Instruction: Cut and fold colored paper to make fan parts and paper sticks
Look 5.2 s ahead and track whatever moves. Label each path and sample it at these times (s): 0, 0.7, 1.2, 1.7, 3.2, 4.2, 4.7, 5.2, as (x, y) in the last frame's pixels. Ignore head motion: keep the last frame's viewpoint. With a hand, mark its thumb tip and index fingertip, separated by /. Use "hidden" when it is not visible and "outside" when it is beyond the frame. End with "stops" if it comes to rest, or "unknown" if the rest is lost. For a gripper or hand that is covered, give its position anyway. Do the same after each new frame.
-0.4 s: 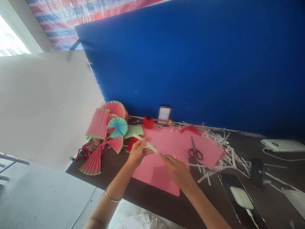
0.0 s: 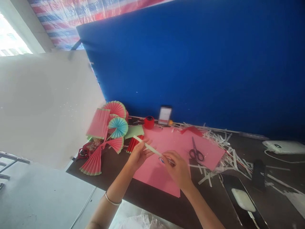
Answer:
light green paper strip: (149, 147) hidden hidden (167, 164) (145, 157) (140, 158) stops
thin roll of white tape: (165, 161) hidden hidden (175, 162) (185, 176) (181, 147) (180, 136) (180, 136)
left hand: (144, 140)/(148, 138) (162, 157)/(163, 157) (160, 157)/(165, 159) (160, 165)/(169, 166) (150, 143)/(152, 144) (143, 145)/(143, 146) (144, 147)/(143, 150) (143, 147)/(143, 150)
right hand: (163, 156)/(161, 157) (168, 159)/(165, 156) (169, 158)/(165, 158) (175, 170)/(169, 167) (204, 160)/(198, 151) (191, 142)/(194, 141) (171, 153)/(168, 149) (174, 152)/(171, 149)

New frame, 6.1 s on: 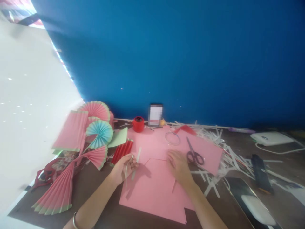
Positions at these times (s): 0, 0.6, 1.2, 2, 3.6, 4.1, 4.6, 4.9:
light green paper strip: (127, 172) (126, 174) (126, 176) (129, 181) (156, 183) (156, 175) (159, 166) (149, 166)
small pink paper sheet: (160, 174) (160, 174) (153, 176) hidden hidden hidden hidden hidden
left hand: (132, 155)/(132, 160) (135, 156)/(134, 160) (132, 152)/(132, 154) (139, 159)/(141, 161) (146, 166)/(147, 167) (156, 188)/(156, 178) (150, 173)/(147, 167) (146, 168)/(145, 162)
right hand: (168, 158)/(166, 153) (167, 159)/(161, 156) (171, 181)/(162, 171) (180, 141)/(185, 134) (148, 165)/(150, 167) (162, 163)/(156, 154) (172, 155)/(173, 149) (153, 170)/(149, 167)

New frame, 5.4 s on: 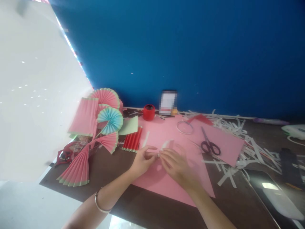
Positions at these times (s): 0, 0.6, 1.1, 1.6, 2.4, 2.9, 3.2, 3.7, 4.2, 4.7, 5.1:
light green paper strip: (164, 146) (166, 146) (161, 154) (163, 152) (166, 152) (165, 151) (161, 156) (177, 166) (177, 167) (177, 168) (175, 154)
small pink paper sheet: hidden hidden hidden hidden hidden hidden hidden (160, 158) (159, 153) (165, 154) (172, 162)
left hand: (159, 156)/(157, 150) (159, 156)/(157, 150) (159, 157)/(154, 151) (160, 157)/(161, 159) (159, 157)/(161, 159) (159, 155)/(160, 158) (158, 156)/(160, 157) (147, 151)/(150, 143) (153, 138)/(148, 137) (157, 137)/(153, 132) (159, 138)/(158, 142)
right hand: (164, 161)/(157, 158) (163, 156)/(161, 158) (162, 157)/(159, 156) (164, 156)/(162, 155) (182, 146)/(180, 145) unknown

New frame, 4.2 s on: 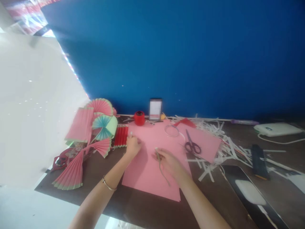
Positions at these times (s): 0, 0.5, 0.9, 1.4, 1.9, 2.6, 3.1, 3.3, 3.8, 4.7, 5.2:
light green paper strip: (161, 165) (161, 166) (158, 153) (146, 137) (145, 137) (145, 137) (145, 137) (146, 138) (146, 137) (148, 138) (148, 139)
small pink paper sheet: (148, 154) (152, 154) (155, 160) (147, 152) stops
left hand: (143, 141)/(139, 141) (145, 140)/(142, 136) (146, 140)/(146, 144) (143, 137)/(148, 136) (143, 136)/(148, 136) (143, 137)/(147, 137) (141, 136)/(145, 141) (140, 135)/(144, 140) (140, 135)/(145, 138) stops

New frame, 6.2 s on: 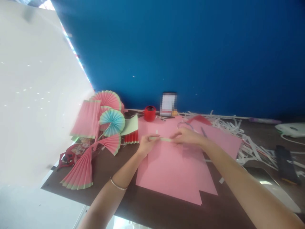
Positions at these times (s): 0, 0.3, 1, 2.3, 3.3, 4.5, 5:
light green paper strip: (165, 139) (165, 139) (166, 140) (162, 148) (160, 150) (157, 154) (156, 154)
small pink paper sheet: (165, 155) (166, 155) (167, 156) (176, 161) (168, 141) (164, 142) (163, 142)
left hand: (161, 138)/(160, 136) (160, 138)/(159, 136) (160, 142)/(164, 142) (166, 143)/(167, 140) (159, 136)/(156, 143) unknown
right hand: (173, 141)/(170, 141) (174, 139)/(171, 140) (180, 148)/(171, 145) (169, 137)/(168, 136) (165, 160)/(158, 156) (166, 167)/(156, 162) (166, 168)/(156, 163)

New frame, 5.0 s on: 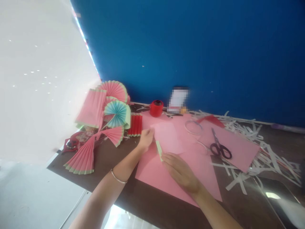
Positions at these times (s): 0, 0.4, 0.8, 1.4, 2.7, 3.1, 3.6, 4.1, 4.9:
light green paper strip: (160, 151) (159, 151) (157, 151) (157, 152) (156, 156) (157, 158) (168, 152) (164, 150) (160, 150)
small pink paper sheet: (168, 139) (166, 137) (164, 136) (163, 135) (160, 133) (160, 133) (165, 151) (155, 159) (151, 157)
left hand: (155, 128)/(154, 135) (153, 126)/(151, 134) (152, 125)/(149, 132) (150, 124)/(148, 131) (146, 122)/(145, 128) (147, 123)/(145, 129) (155, 136)/(151, 141) (157, 183)/(166, 163) (156, 186)/(166, 162)
right hand: (169, 166)/(159, 160) (169, 167)/(159, 162) (170, 169)/(158, 164) (171, 171)/(160, 168) (171, 181)/(160, 177) (171, 182)/(160, 181) (173, 150)/(174, 142) (166, 148)/(166, 137) (161, 140)/(156, 132)

